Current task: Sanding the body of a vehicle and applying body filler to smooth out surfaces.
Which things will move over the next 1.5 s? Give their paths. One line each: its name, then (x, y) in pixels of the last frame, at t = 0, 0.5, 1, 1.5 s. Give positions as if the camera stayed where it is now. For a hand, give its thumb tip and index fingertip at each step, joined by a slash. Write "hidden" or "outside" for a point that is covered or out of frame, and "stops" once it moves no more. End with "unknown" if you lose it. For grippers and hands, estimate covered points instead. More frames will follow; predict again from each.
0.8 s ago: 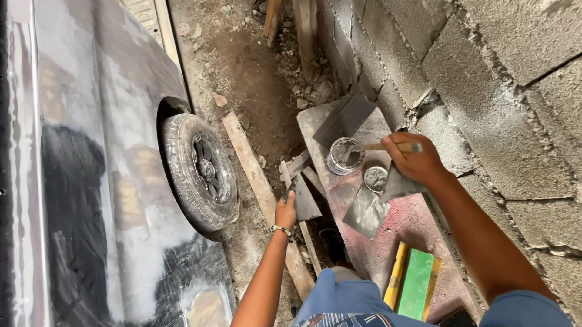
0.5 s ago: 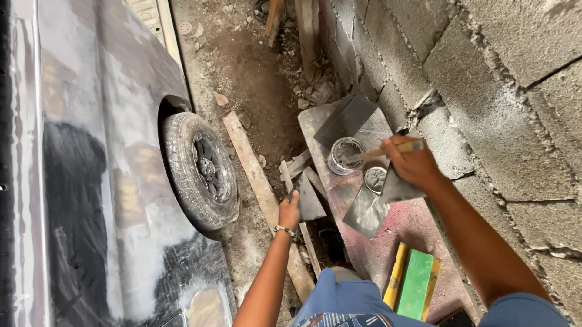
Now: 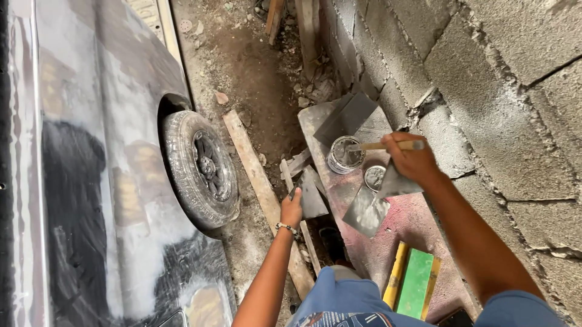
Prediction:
gray metal spreader blade: (397, 182) (398, 191) (396, 185) (407, 192)
right hand: (387, 138)/(385, 149) (380, 150)/(376, 156) (386, 141)/(388, 156) (395, 147)/(398, 157)

